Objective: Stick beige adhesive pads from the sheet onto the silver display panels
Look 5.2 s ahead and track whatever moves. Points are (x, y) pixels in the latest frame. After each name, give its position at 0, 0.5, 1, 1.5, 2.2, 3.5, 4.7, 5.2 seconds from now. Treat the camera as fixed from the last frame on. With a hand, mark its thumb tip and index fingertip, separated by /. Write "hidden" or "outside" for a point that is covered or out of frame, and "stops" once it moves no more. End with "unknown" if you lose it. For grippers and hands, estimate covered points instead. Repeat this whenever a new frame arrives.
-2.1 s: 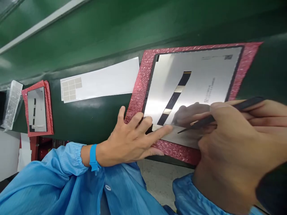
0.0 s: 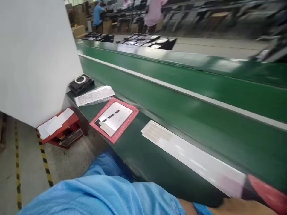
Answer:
black tweezers: hidden hidden (219, 173) (182, 139) (182, 139) stops

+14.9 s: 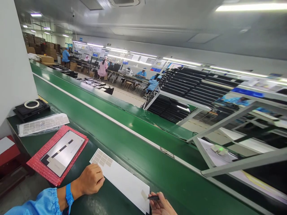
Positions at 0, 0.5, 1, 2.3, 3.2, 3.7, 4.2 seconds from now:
black tweezers: (155, 198) (155, 198) (155, 198) (153, 192) (152, 193) (150, 188) outside
beige adhesive pad: (144, 195) (144, 194) (144, 194) (141, 189) (141, 189) (138, 186) outside
left hand: (103, 177)/(101, 181) (103, 177)/(100, 181) (103, 178)/(101, 182) (102, 174)/(103, 177) (102, 173)/(102, 177) (102, 167)/(101, 172) outside
right hand: (158, 192)/(158, 195) (158, 192)/(158, 195) (158, 191)/(157, 195) (157, 187)/(156, 190) (158, 187)/(157, 191) outside outside

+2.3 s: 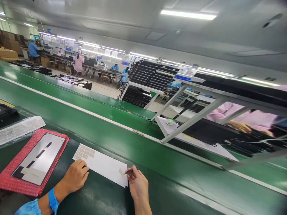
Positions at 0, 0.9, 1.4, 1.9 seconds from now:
black tweezers: (130, 171) (130, 172) (128, 168) outside
beige adhesive pad: (122, 172) (122, 172) (119, 170) outside
left hand: (86, 171)/(88, 173) (87, 170)/(87, 174) (86, 165)/(86, 169) (128, 205)/(128, 198)
right hand: (133, 166)/(133, 169) (133, 166)/(133, 169) (181, 195)/(169, 192) outside

